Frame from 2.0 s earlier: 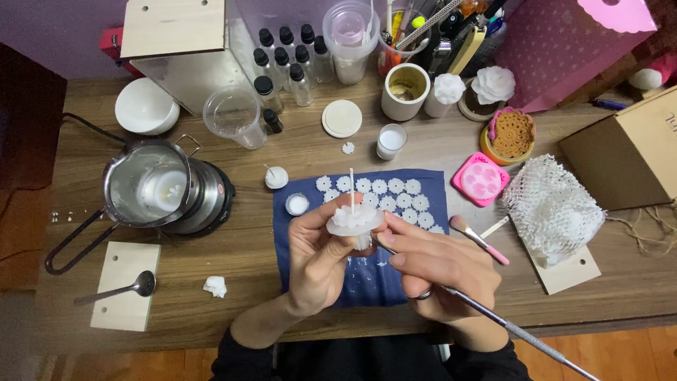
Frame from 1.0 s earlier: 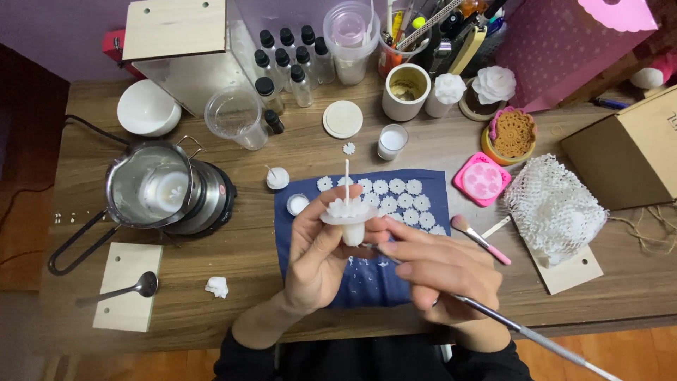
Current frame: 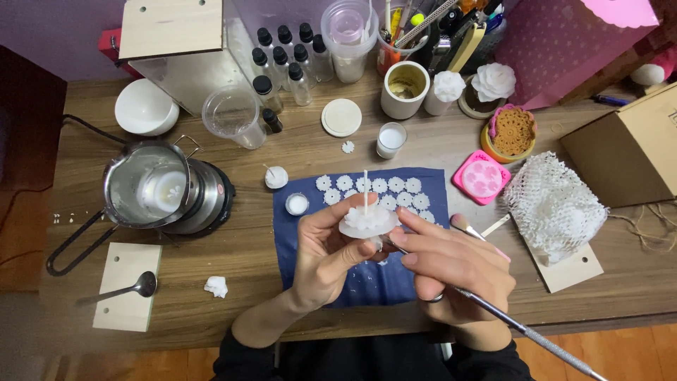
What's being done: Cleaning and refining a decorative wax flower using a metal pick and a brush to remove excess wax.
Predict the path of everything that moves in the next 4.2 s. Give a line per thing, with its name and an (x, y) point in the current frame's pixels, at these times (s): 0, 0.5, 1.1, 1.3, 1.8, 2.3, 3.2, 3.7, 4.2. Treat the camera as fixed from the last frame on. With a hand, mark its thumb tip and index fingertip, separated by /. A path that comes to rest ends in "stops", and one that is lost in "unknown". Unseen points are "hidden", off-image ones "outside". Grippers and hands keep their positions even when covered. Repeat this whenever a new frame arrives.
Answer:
white wax flower candle with wick: (368, 222) (359, 220) (363, 227) (364, 228) (357, 224) (355, 221) (347, 210) (369, 223) (361, 222)
long metal pick tool: (495, 312) (488, 319) (494, 321) (494, 316) (496, 316) (496, 320) (512, 315) (505, 307) (493, 307)
left hand: (371, 245)/(371, 200) (366, 241)/(364, 196) (368, 250)/(367, 204) (369, 250)/(367, 205) (362, 242)/(359, 200) (356, 239)/(357, 196) (342, 225)/(359, 186) (367, 244)/(379, 197) (360, 245)/(371, 195)
right hand: (423, 287)/(407, 264) (413, 295)/(395, 273) (428, 300)/(409, 275) (424, 294)/(402, 271) (414, 289)/(397, 271) (412, 293)/(393, 274) (450, 303)/(433, 281) (431, 283)/(420, 261) (423, 276)/(406, 266)

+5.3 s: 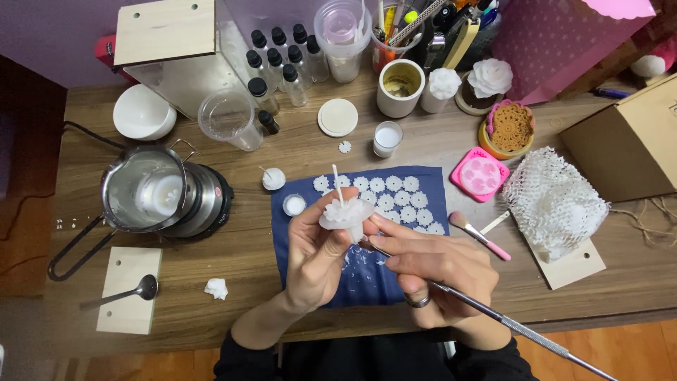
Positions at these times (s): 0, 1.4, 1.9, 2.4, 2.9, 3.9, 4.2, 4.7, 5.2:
white wax flower candle with wick: (347, 215) (348, 216) (355, 224) (337, 218) (354, 228) (340, 223) (334, 219) (337, 218) (344, 218)
long metal pick tool: (489, 311) (494, 312) (489, 310) (472, 323) (484, 312) (488, 273) (482, 274) (492, 283) (482, 306)
left hand: (343, 233)/(351, 192) (346, 236)/(354, 193) (352, 243)/(363, 201) (335, 236)/(343, 192) (349, 248)/(365, 206) (333, 239)/(349, 202) (322, 233)/(344, 193) (327, 231)/(348, 195) (347, 240)/(342, 189)
right hand: (408, 280)/(391, 272) (423, 294)/(411, 275) (408, 280)/(392, 258) (384, 298)/(372, 281) (410, 291)/(393, 270) (410, 285)/(393, 265) (399, 285)/(381, 269) (401, 281)/(384, 266) (413, 286)/(393, 261)

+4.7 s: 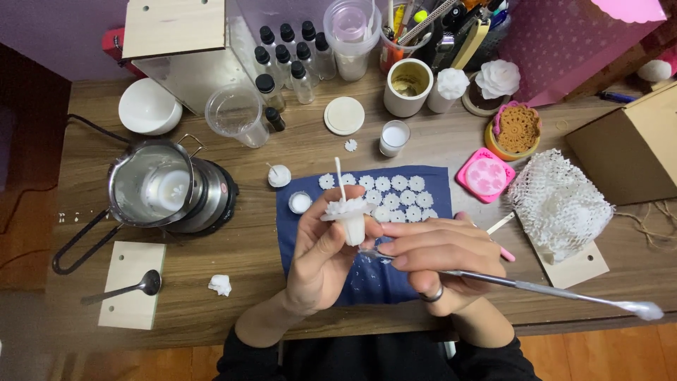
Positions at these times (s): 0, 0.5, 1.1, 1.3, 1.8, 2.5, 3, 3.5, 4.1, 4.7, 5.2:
white wax flower candle with wick: (348, 215) (356, 215) (359, 222) (354, 217) (352, 209) (365, 218) (360, 212) (356, 213) (350, 209) (357, 213) (352, 215)
long metal pick tool: (508, 282) (498, 304) (477, 314) (466, 314) (489, 301) (475, 306) (472, 307) (443, 312) (428, 314) (458, 312) (437, 313)
left hand: (339, 228)/(359, 192) (360, 237)/(354, 186) (370, 246)/(370, 199) (357, 240)/(364, 193) (344, 224)/(356, 198) (361, 234)/(368, 203) (358, 232)/(361, 189) (360, 231)/(353, 198) (352, 227)/(345, 197) (361, 232)/(356, 205) (357, 232)/(347, 202)
right hand: (416, 278)/(397, 264) (429, 283)/(406, 259) (413, 289)/(395, 265) (405, 285)/(390, 268) (428, 284)/(408, 263) (414, 281)/(394, 263) (415, 289)/(398, 272) (388, 287)/(381, 261) (381, 289)/(375, 265) (404, 294)/(394, 262) (387, 293)/(380, 268)

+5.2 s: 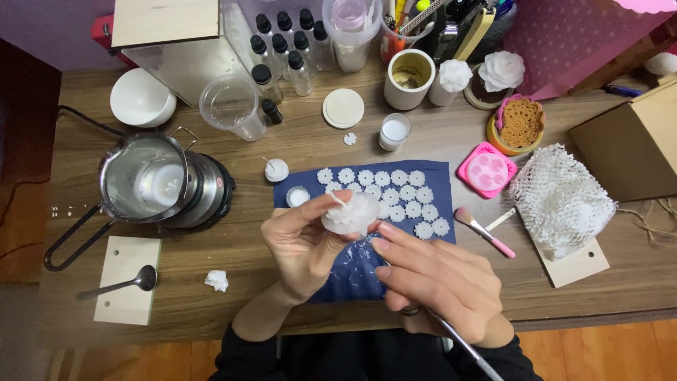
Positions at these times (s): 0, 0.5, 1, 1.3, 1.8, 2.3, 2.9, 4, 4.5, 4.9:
white wax flower candle with wick: (351, 214) (358, 207) (358, 215) (334, 217) (365, 218) (353, 219) (364, 222) (337, 214) (359, 220) (353, 216)
long metal pick tool: (440, 319) (474, 316) (455, 318) (442, 333) (478, 312) (457, 319) (479, 320) (467, 323) (481, 318) (470, 318)
left hand: (357, 232)/(346, 200) (359, 229)/(365, 189) (361, 236)/(364, 196) (334, 239)/(338, 194) (361, 236)/(375, 193) (358, 237)/(357, 196) (365, 240)/(365, 204) (338, 231)/(338, 193) (361, 242)/(370, 190) (353, 237)/(364, 191)
right hand: (387, 298)/(380, 270) (420, 293)/(400, 272) (400, 298)/(387, 265) (369, 306)/(355, 278) (424, 288)/(406, 269) (402, 294)/(386, 274) (417, 296)/(399, 267) (400, 303)/(379, 277) (411, 294)/(395, 265) (408, 290)/(387, 272)

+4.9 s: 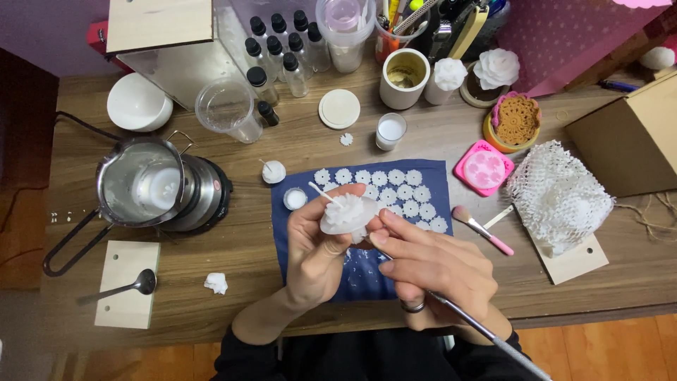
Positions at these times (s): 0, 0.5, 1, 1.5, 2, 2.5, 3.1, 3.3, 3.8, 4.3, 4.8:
white wax flower candle with wick: (348, 215) (349, 211) (344, 215) (361, 225) (346, 212) (334, 184) (334, 176) (331, 183) (319, 188) (373, 209) (378, 211)
long metal pick tool: (463, 314) (469, 317) (479, 322) (488, 319) (455, 320) (530, 307) (484, 249) (479, 270) (471, 244) (434, 249) (448, 232)
left hand: (347, 236)/(358, 190) (346, 226)/(360, 187) (335, 232)/(360, 194) (358, 247)/(370, 205) (341, 227)/(357, 189) (336, 194)/(349, 170) (373, 230)/(351, 139) (364, 219)/(354, 161) (350, 206)/(345, 150) (378, 225)/(362, 184) (385, 247)/(362, 198)
right hand: (401, 287)/(381, 270) (400, 283)/(381, 266) (410, 303)/(391, 283) (416, 297)/(397, 271) (389, 291)/(375, 270) (419, 276)/(393, 257) (392, 231)/(385, 222) (400, 239)/(391, 235) (419, 220)/(409, 190) (381, 223)/(384, 194) (379, 209)/(377, 193)

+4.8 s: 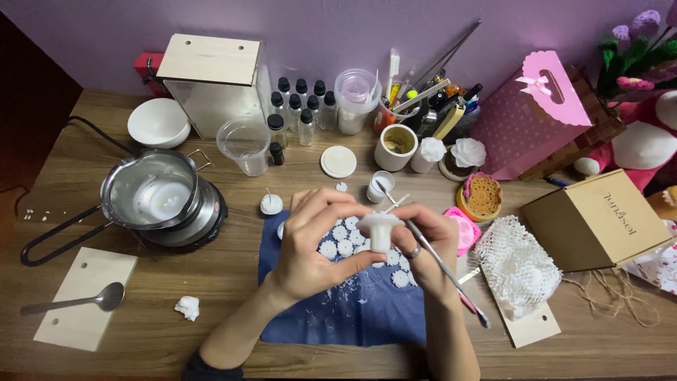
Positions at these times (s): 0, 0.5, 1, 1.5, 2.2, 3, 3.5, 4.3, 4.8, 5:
white wax flower candle with wick: (380, 228) (355, 207) (328, 218) (363, 221) (313, 194) (319, 194) (369, 220) (385, 228) (353, 205) (357, 210)
long metal pick tool: (434, 254) (429, 260) (408, 269) (400, 254) (388, 253) (374, 260) hidden hidden hidden hidden
left hand: (384, 256)/(371, 211) (367, 234)/(357, 185) (354, 221)/(343, 191) (350, 203)/(372, 189) (319, 203)/(352, 203) (317, 210)/(346, 222) (365, 234)/(368, 245) (375, 230)/(385, 236) (345, 222)/(363, 206) (350, 226)/(362, 175)
right hand: (380, 227)/(377, 218) (388, 216)/(382, 191) (349, 260)/(346, 255) (360, 226)/(363, 230) (354, 233)/(358, 216) (377, 265)/(368, 235) (373, 254)/(396, 205) (393, 235)/(392, 214) (451, 258)/(405, 237) (434, 240)/(401, 254)

